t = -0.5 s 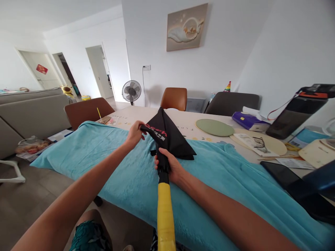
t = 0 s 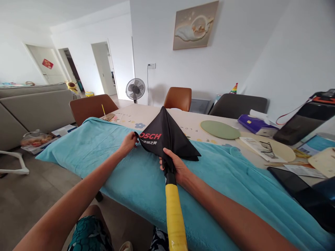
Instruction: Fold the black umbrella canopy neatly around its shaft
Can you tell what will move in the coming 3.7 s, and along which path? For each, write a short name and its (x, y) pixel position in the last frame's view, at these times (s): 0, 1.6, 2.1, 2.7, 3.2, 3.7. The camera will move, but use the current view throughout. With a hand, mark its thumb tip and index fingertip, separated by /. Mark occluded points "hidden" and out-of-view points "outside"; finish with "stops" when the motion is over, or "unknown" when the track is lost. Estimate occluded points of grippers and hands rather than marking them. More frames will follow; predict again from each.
black umbrella with yellow handle: (167, 146) (173, 143) (173, 144) (171, 148) stops
left hand: (137, 138)/(140, 136) (166, 142)/(171, 142) (165, 149)/(168, 147) (196, 145)/(204, 147) (193, 131)/(196, 134) (144, 136)/(146, 135)
right hand: (163, 149)/(162, 155) (170, 144)/(168, 144) (167, 149)/(167, 153) (166, 153)/(166, 154) (165, 151)/(165, 154) (168, 146)/(166, 154)

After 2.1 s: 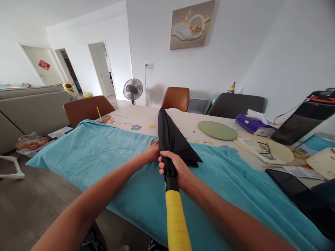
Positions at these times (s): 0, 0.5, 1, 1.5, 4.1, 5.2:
left hand: (161, 152)/(164, 150) (192, 147)/(201, 150) (188, 134)/(192, 136) (139, 139)/(141, 138) (168, 138)/(169, 146) (203, 156)/(208, 159)
right hand: (161, 153)/(162, 157) (161, 157)/(161, 158) (160, 155)/(160, 158) (162, 150)/(161, 157) (159, 153)/(156, 155) (165, 149)/(162, 149)

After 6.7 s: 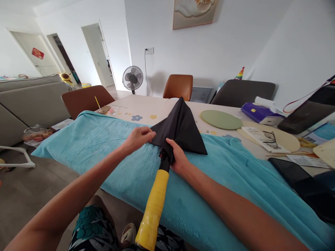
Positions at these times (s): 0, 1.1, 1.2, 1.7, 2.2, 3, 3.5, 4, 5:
black umbrella with yellow handle: (170, 141) (175, 139) (175, 136) (177, 134) (170, 138) (167, 145) (170, 147) (173, 146) (164, 146)
left hand: (154, 134)/(153, 138) (165, 129)/(170, 126) (168, 129)/(174, 125) unknown
right hand: (166, 139)/(166, 144) (165, 143)/(166, 144) (167, 139)/(168, 141) (168, 137)/(165, 139) (159, 144)/(159, 149) (155, 152)/(151, 154) (156, 151)/(156, 152) (157, 152)/(158, 151) (159, 147)/(156, 150)

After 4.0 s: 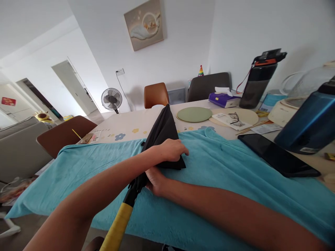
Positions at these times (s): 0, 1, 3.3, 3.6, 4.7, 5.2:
black umbrella with yellow handle: (151, 155) (145, 157) (151, 146) (148, 152) (150, 146) (148, 147)
left hand: (177, 153)/(190, 158) (123, 146)/(123, 143) (135, 143)/(138, 143) (146, 137)/(149, 141) (145, 140)/(154, 145) (148, 141)/(153, 145)
right hand: (138, 166)/(139, 164) (137, 161)/(136, 165) (140, 149)/(140, 152) (135, 163)/(138, 165) (141, 154)/(143, 155) (139, 154)/(140, 157)

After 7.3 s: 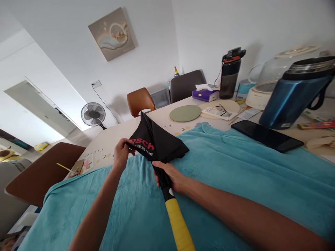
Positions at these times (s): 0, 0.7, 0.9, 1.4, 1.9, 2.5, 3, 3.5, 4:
black umbrella with yellow handle: (159, 157) (159, 157) (162, 155) (164, 150) (164, 153) (164, 152) (162, 158) stops
left hand: (130, 144)/(132, 143) (136, 156)/(139, 155) (146, 157)/(148, 155) unknown
right hand: (153, 162)/(155, 168) (156, 162)/(159, 169) (158, 159)/(158, 166) (162, 151)/(158, 161) (159, 159)/(161, 165) (156, 168)/(157, 168) (155, 167)/(157, 169) (158, 160)/(159, 166) (158, 162)/(160, 167)

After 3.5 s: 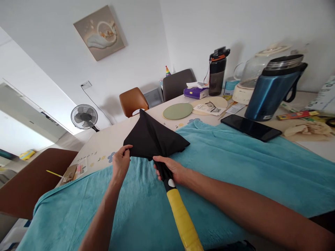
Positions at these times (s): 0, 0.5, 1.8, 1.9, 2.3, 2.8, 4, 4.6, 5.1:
right hand: (154, 158)/(155, 163) (154, 160)/(156, 164) (157, 156)/(158, 158) (156, 157)/(158, 159) (152, 167)/(155, 168) (153, 167)/(155, 167) (152, 166)/(155, 167) (154, 157)/(156, 164) (155, 161)/(159, 163)

